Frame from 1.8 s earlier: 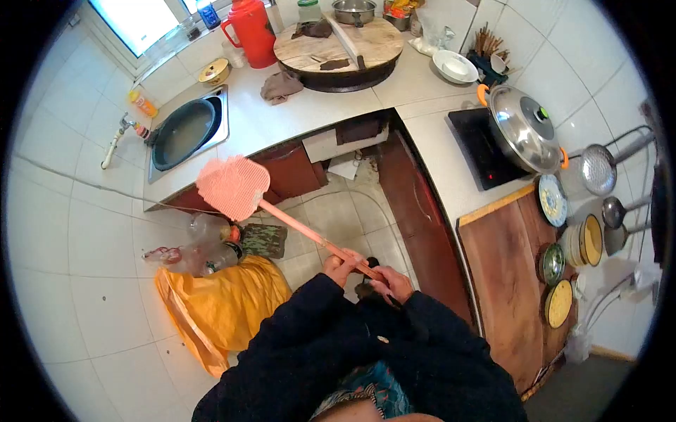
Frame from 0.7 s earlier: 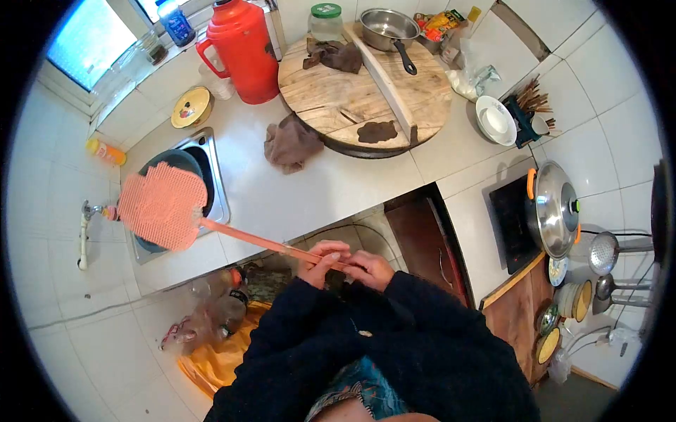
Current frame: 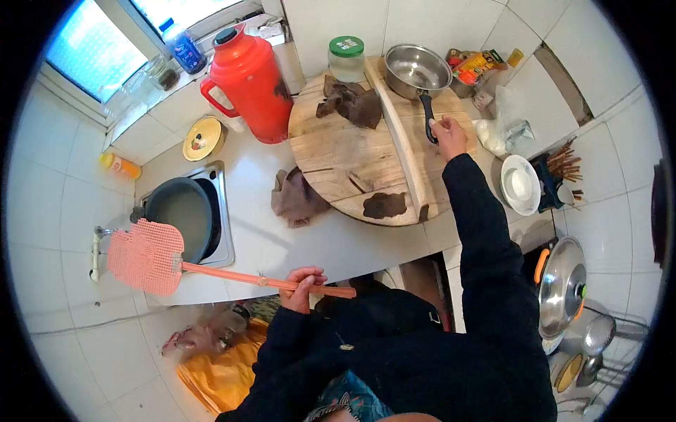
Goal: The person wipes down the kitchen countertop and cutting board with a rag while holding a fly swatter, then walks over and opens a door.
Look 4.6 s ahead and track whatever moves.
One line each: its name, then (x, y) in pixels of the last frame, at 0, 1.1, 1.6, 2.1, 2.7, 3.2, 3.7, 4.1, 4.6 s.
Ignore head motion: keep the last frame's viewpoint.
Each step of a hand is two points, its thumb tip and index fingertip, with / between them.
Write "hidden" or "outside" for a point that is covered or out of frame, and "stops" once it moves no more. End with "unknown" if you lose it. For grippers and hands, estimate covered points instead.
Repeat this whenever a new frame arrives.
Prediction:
pink fly swatter: (186, 266) (190, 240) (171, 296) (174, 308) (182, 302) (137, 254) (153, 226) (159, 230) (159, 234)
dark brown rag: (352, 103) (350, 97) (320, 112) (322, 165) (306, 160) (207, 256) (168, 243) stops
light grey-brown rag: (298, 197) (298, 197) (298, 197) (298, 197) (298, 197) (298, 197) (300, 181) (300, 207) (294, 235)
left hand: (311, 278)/(311, 271) (315, 252)/(316, 246) (280, 276)/(280, 270) (281, 292)/(280, 285) (284, 297)/(284, 290) (216, 272)/(208, 253) (210, 273)/(210, 259) (214, 280)/(212, 265) (215, 288)/(213, 276)
right hand: (432, 123)/(440, 117) (375, 99)/(372, 84) (348, 112)/(337, 103) (327, 151)/(319, 140) (341, 166)/(324, 137) (230, 249)/(225, 233) (253, 212)/(249, 188) (279, 229)/(274, 206) (267, 235)/(268, 218)

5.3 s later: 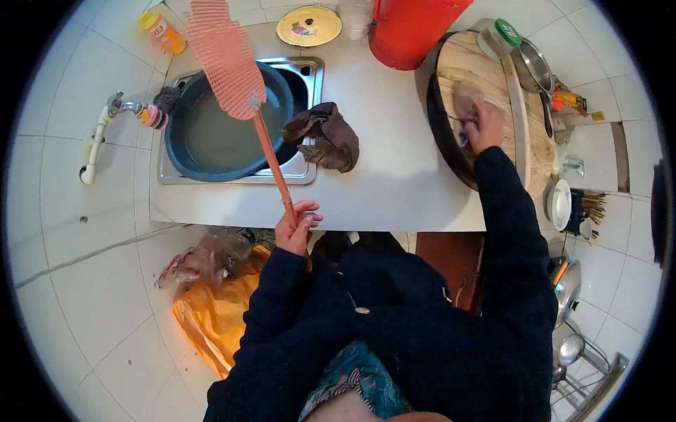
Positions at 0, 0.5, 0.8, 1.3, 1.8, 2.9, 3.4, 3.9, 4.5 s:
pink fly swatter: (258, 114) (234, 139) (228, 142) (270, 137) (223, 197) (182, 243) (253, 211) (308, 181) (297, 111)
light grey-brown rag: (468, 111) (318, 109) (328, 118) (332, 169) (246, 212) (186, 197) (302, 198) (403, 146) (358, 180)
left hand: (308, 218)/(309, 204) (302, 225)/(300, 212) (299, 221)/(297, 210) (288, 232)/(289, 222) (262, 268)/(259, 259) (259, 295)/(256, 288) (312, 276)/(310, 269) (340, 272)/(343, 266) (323, 220)/(323, 212)
right hand: (468, 122)/(472, 101) (336, 113)/(317, 97) (347, 122)/(328, 113) (348, 180)/(323, 174) (246, 219)/(226, 217) (190, 218)/(177, 219) (311, 223)/(295, 216) (410, 171)/(405, 151) (358, 203)/(346, 189)

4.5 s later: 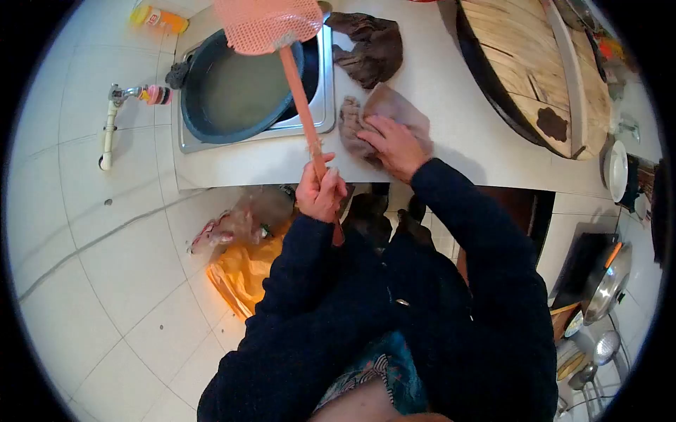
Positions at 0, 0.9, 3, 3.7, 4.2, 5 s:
pink fly swatter: (285, 53) (365, 66) (620, 240) (626, 189) (631, 118) (605, 93)
light grey-brown rag: (382, 123) (423, 145) (605, 212) (599, 206) (593, 203) (583, 206)
left hand: (332, 169)/(333, 161) (394, 174)/(391, 162) (599, 220)/(608, 217) (605, 213)/(603, 212) (624, 162)/(623, 156) (592, 132)/(608, 127)
right hand: (380, 149)/(364, 133) (422, 169)/(414, 151) (611, 219)/(612, 220) (599, 199)/(607, 197) (584, 206)/(595, 199) (573, 209)/(583, 201)

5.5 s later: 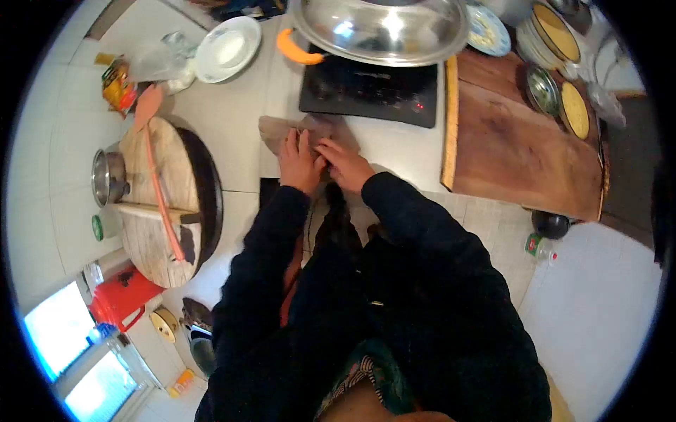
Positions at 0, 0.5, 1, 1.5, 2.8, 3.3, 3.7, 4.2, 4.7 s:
light grey-brown rag: (307, 137) (424, 155) (524, 136) (506, 94) (570, 164) (601, 196) (600, 198) (592, 136) (579, 83)
left hand: (318, 159)/(305, 132) (423, 177)/(432, 157) (501, 142)/(518, 128) (494, 102)/(500, 87) (565, 179)/(572, 169) (593, 208)/(599, 202) (590, 210)/(598, 198) (563, 173)/(570, 153) (564, 173)/(569, 153)
right hand: (329, 169)/(318, 146) (427, 203)/(427, 179) (498, 177)/(512, 150) (497, 127)/(507, 101) (564, 196)/(570, 181) (591, 221)/(601, 211) (589, 217)/(599, 207) (585, 143)/(591, 132) (575, 87)/(577, 78)

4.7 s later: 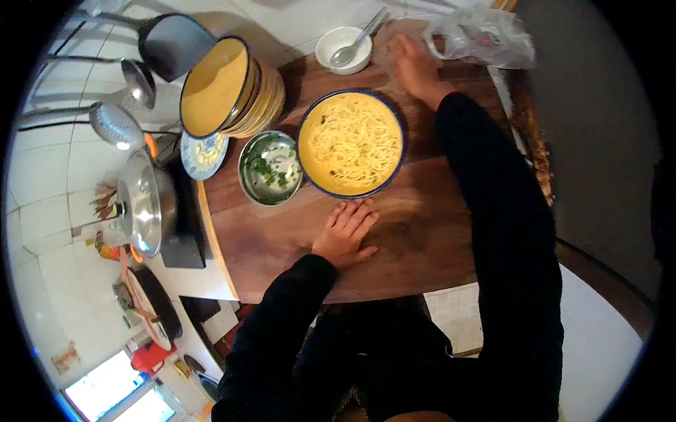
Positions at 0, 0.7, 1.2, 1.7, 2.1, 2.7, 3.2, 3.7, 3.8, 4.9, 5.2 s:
pink fly swatter: (126, 274) (126, 274) (126, 274) (127, 274) (128, 273) (129, 272) (127, 273) (108, 319) (112, 326) (120, 320) (123, 323)
light grey-brown rag: (404, 49) (428, 204) (256, 309) (209, 352) (190, 336) (174, 314) (169, 314) (164, 310) (163, 310) (160, 279) (145, 278)
left hand: (372, 250)/(374, 215) (367, 284)/(369, 262) (261, 347)/(247, 339) (210, 352)/(201, 347) (167, 339)/(159, 336) (141, 312)/(135, 307) (142, 318)/(135, 313) (143, 336)/(137, 333) (142, 335)/(138, 331) (137, 317)/(136, 317) (139, 316)/(137, 317)
right hand: (398, 61)/(393, 42) (430, 237)/(429, 214) (285, 308)/(269, 299) (208, 349)/(199, 348) (192, 330)/(184, 328) (176, 312)/(169, 308) (171, 312)/(165, 308) (167, 309)/(160, 305) (167, 310)/(160, 305) (168, 288)/(158, 281) (148, 277)/(139, 275)

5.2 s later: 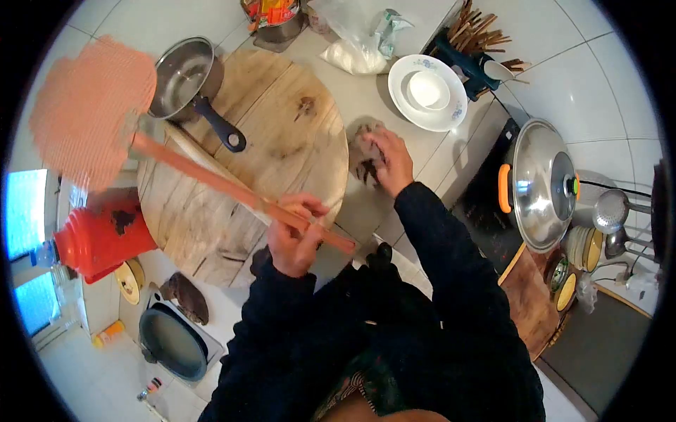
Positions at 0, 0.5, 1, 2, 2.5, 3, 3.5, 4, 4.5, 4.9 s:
pink fly swatter: (139, 140) (133, 158) (177, 118) (576, 377) (603, 338) (612, 302) (612, 293) (607, 296) (605, 296) (598, 317)
light grey-brown rag: (367, 153) (357, 94) (381, 189) (486, 374) (482, 381) (558, 372) (533, 310) (533, 299) (548, 301) (549, 315)
left hand: (320, 221)/(308, 218) (318, 215)/(308, 215) (323, 216)/(315, 207) (501, 338)/(506, 338) (528, 330)/(531, 330) (536, 309)/(539, 309) (536, 304)/(538, 303) (536, 304)/(538, 304) (532, 305)/(534, 304) (528, 326)/(529, 325)
right hand: (378, 162)/(370, 137) (358, 116)/(361, 89) (358, 193)/(356, 174) (477, 369)/(472, 365) (477, 374)/(469, 372) (553, 369)/(554, 360) (512, 315)/(525, 311) (508, 303)/(519, 295) (526, 303)/(535, 297) (495, 332)/(504, 318)

